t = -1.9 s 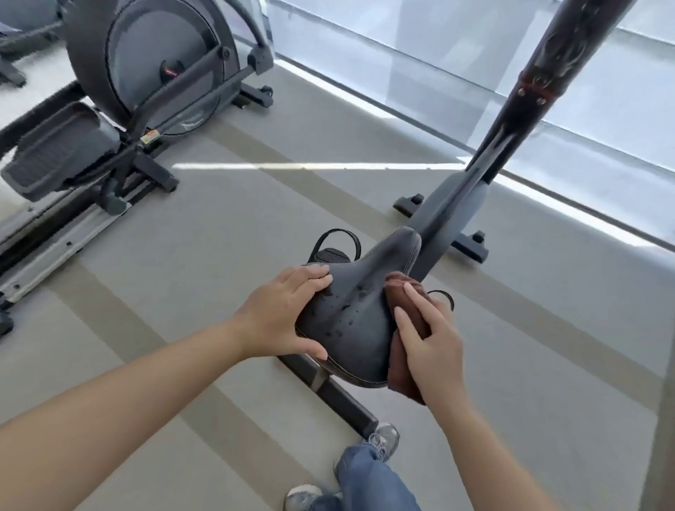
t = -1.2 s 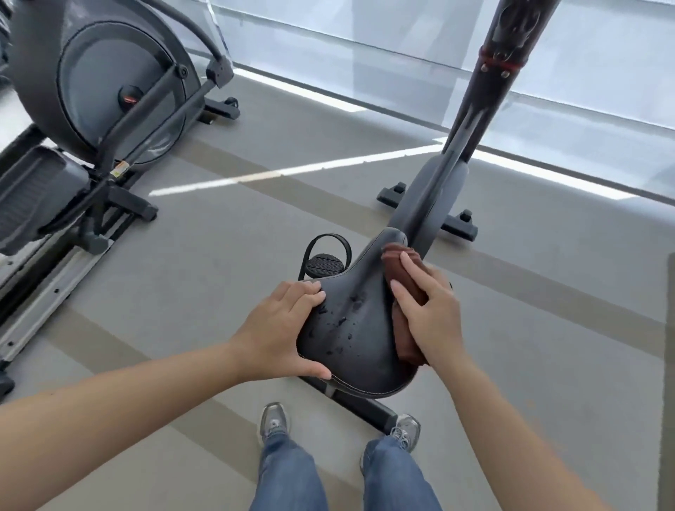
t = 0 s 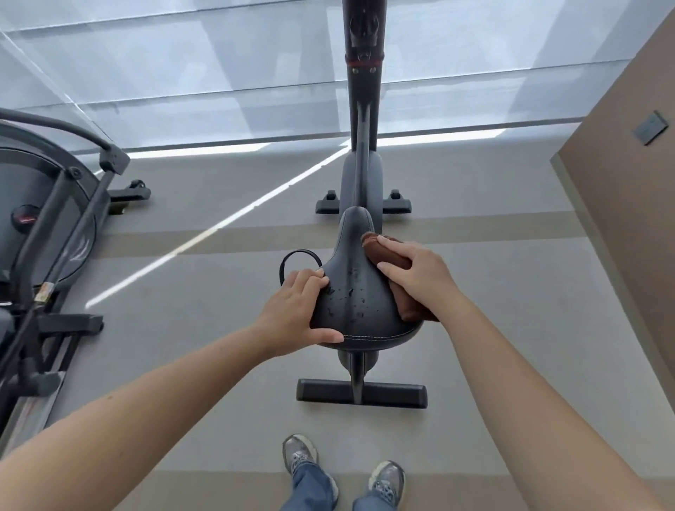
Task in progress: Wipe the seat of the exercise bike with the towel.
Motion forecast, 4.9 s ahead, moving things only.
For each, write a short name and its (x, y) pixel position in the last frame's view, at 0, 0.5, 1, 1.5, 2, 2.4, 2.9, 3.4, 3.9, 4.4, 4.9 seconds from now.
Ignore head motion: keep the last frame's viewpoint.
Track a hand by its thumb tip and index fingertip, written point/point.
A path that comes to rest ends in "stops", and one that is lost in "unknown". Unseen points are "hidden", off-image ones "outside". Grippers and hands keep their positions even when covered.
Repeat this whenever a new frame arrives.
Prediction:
brown towel: (399, 277) (404, 320) (392, 318) (415, 310) (420, 320) (402, 338) (414, 322) (353, 336) (330, 315) (331, 285) (333, 290)
left hand: (345, 332)/(327, 272) (344, 334)/(331, 273) (310, 326)/(336, 276) (322, 279)/(384, 245) (321, 280)/(380, 248) (319, 281)/(379, 248) (320, 281)/(380, 247) (321, 281)/(383, 250) (331, 271)/(383, 253) (342, 243)/(379, 240) (340, 237)/(380, 235)
right hand: (379, 263)/(375, 235) (398, 304)/(421, 284) (389, 301)/(410, 283) (406, 285)/(417, 264) (413, 283)/(421, 268) (411, 315)/(433, 303) (422, 288)/(433, 276) (372, 325)/(402, 335) (341, 298)/(363, 303) (322, 274)/(342, 266) (318, 287)/(340, 272)

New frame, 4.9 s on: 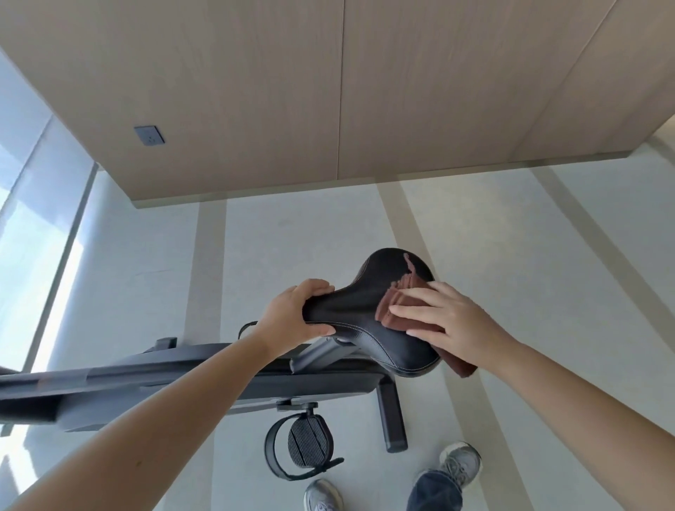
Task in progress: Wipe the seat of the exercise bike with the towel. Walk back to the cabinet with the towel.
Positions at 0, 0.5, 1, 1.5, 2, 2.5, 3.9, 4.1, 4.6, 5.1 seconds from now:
brown towel: (413, 311) (408, 323) (417, 301) (425, 288) (429, 292) (412, 304) (551, 294) outside outside outside
left hand: (330, 330)/(329, 285) (332, 328)/(335, 287) (340, 326)/(337, 288) (339, 325)/(338, 288) (339, 326)/(337, 289) (341, 324)/(337, 288) (509, 274)/(504, 224) (639, 274)/(636, 220) outside outside
right hand: (409, 330)/(392, 309) (393, 342)/(378, 324) (399, 304)/(393, 280) (414, 271)/(411, 250) (417, 273)/(417, 250) (385, 302)/(385, 281) (536, 288)/(543, 251) (664, 285)/outside outside outside

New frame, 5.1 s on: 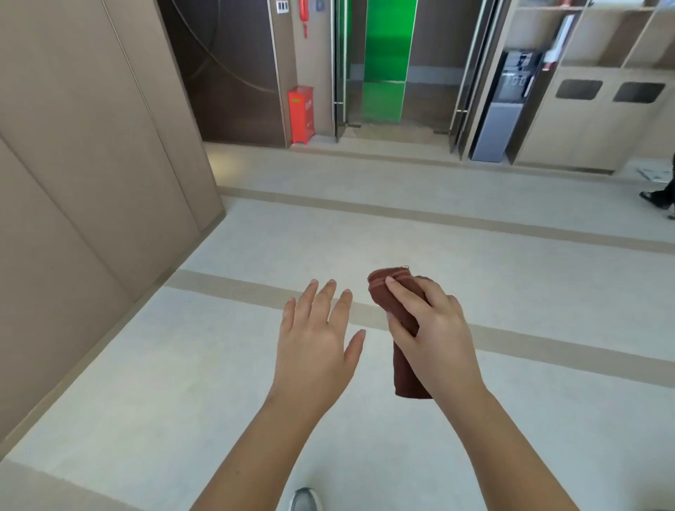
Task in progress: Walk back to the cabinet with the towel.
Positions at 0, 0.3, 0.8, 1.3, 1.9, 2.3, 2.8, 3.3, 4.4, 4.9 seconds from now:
brown towel: (405, 321) (406, 227) (463, 163) (483, 132) (474, 99) (502, 86) (511, 76) (513, 57) (537, 31) (541, 13)
left hand: (355, 338)/(341, 301) (361, 217)/(356, 193) (438, 154)/(436, 139) (465, 126)/(462, 117) (459, 98)/(458, 91) (492, 82)/(494, 75) (500, 72)/(501, 69) (503, 57)/(504, 54) (528, 30)/(529, 25) (531, 12)/(532, 7)
right hand: (392, 313)/(387, 276) (398, 218)/(399, 193) (457, 157)/(460, 140) (478, 128)/(480, 116) (471, 96)/(473, 87) (500, 82)/(502, 75) (508, 73)/(511, 68) (511, 55)/(513, 50) (534, 29)/(537, 24) (538, 11)/(541, 4)

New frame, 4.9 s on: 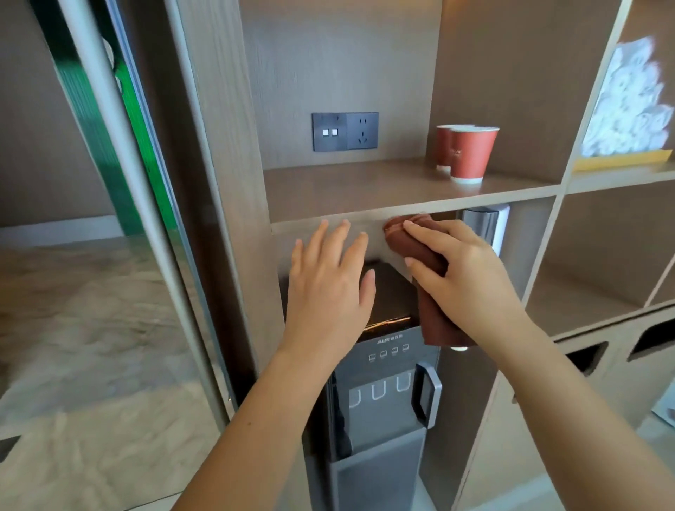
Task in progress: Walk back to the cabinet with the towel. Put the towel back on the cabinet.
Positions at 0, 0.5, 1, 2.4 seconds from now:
brown towel: (429, 274) (399, 170) (366, 198) (299, 183)
left hand: (367, 270)/(358, 234) (354, 186)/(342, 159) (342, 182)/(322, 164) (292, 188)/(258, 136)
right hand: (408, 258)/(406, 216) (382, 159)/(377, 125) (333, 186)/(340, 162) (295, 197)/(295, 172)

